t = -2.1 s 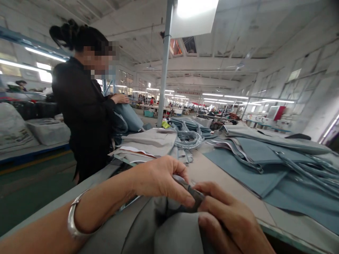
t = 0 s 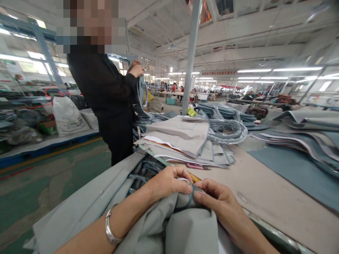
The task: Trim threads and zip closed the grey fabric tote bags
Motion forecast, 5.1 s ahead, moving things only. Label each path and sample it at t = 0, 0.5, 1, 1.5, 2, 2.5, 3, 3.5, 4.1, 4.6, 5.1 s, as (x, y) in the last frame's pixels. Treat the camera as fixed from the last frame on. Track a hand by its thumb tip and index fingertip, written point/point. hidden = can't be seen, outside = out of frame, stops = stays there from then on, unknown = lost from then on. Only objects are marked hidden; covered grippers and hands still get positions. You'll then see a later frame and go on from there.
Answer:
grey fabric tote bag: (177, 224) (189, 223) (193, 230) (204, 241) outside outside outside outside outside outside outside
pink-handled thread snips: (197, 167) (191, 165) (206, 170) (223, 176) (248, 179) (277, 209) (258, 219) (257, 227) (257, 231) (255, 230) (269, 234)
left hand: (193, 192)/(191, 184) (192, 199)/(185, 195) (199, 200)/(193, 188) (191, 186)/(186, 192) (207, 196)/(219, 202) (227, 204)/(233, 213) (231, 216)/(235, 229) (234, 222)/(242, 232) (245, 229)/(240, 236) (242, 231)/(239, 235) (233, 223)/(225, 224)
right hand: (194, 194)/(192, 194) (193, 168)/(192, 167) (196, 179)/(194, 178) (227, 176)/(229, 179) (256, 187)/(242, 184) (285, 224)/(266, 242) (277, 235)/(240, 209) (268, 240)/(240, 214) (259, 245)/(250, 237) (255, 246)/(253, 249) (246, 251)/(240, 235)

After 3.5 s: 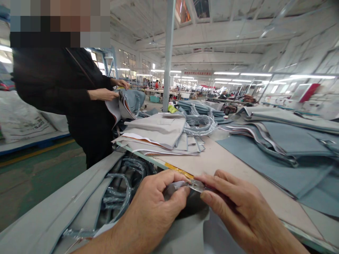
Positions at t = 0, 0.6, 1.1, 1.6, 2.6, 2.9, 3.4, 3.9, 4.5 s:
grey fabric tote bag: (188, 231) (188, 229) (186, 228) (188, 230) outside outside (193, 246) (202, 230) (201, 233)
pink-handled thread snips: (201, 187) (201, 190) (202, 190) (209, 190) (222, 210) (221, 208) (224, 201) (233, 191) (223, 199)
left hand: (186, 187)/(192, 193) (192, 190)/(191, 196) (191, 191)/(190, 196) (185, 187)/(180, 190) (166, 206)/(146, 222) (173, 207)/(195, 215) (206, 204)/(201, 204) (212, 199)/(206, 199) (211, 203)/(205, 204)
right hand: (204, 192)/(192, 182) (200, 197)/(196, 194) (198, 199)/(199, 203) (191, 203)/(191, 196) (204, 208)/(209, 221) (202, 207)/(207, 218) (208, 202)/(209, 212) (225, 197)/(222, 203) (217, 207)/(220, 210)

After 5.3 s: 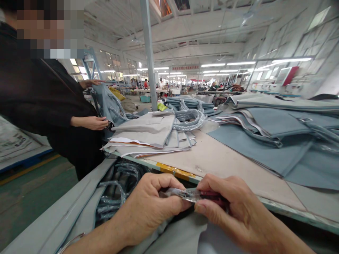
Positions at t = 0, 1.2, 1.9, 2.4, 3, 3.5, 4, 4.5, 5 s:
grey fabric tote bag: (183, 234) (185, 238) (187, 244) (189, 239) (183, 244) (183, 239) (183, 237) (180, 238) (177, 240)
pink-handled thread snips: (201, 195) (204, 201) (205, 204) (229, 186) (206, 197) (200, 201) (200, 202) stops
left hand: (193, 204)/(186, 206) (194, 210)/(189, 211) (196, 210)/(189, 213) (191, 208)/(186, 208) (188, 204)/(184, 204) (188, 202)/(181, 203) (186, 202)/(181, 205) (188, 202)/(182, 206) (189, 204)/(183, 206)
right hand: (196, 203)/(204, 210) (199, 208)/(209, 212) (197, 216)/(207, 217) (234, 187)/(232, 193) (202, 207)/(203, 205) (198, 209)/(196, 209) (206, 211)/(194, 203) (204, 209)/(190, 192) (200, 211)/(197, 213)

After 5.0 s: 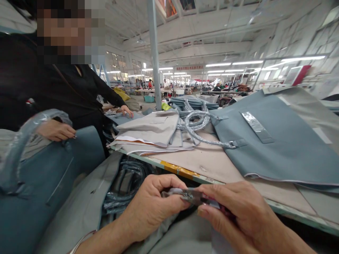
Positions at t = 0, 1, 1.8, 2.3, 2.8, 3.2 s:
grey fabric tote bag: (183, 234) (184, 239) (185, 241) (191, 239) (192, 227) (179, 209)
pink-handled thread snips: (203, 200) (205, 206) (207, 209) (217, 182) (207, 157) (204, 155)
left hand: (194, 200)/(188, 202) (197, 207)/(189, 209) (198, 212)/(191, 212) (199, 215)/(193, 213) (188, 200)/(185, 197) (171, 171)/(170, 176)
right hand: (206, 207)/(203, 209) (212, 215)/(209, 215) (218, 221)/(211, 217) (227, 185)/(212, 184) (205, 158)/(204, 155) (203, 156)/(203, 154)

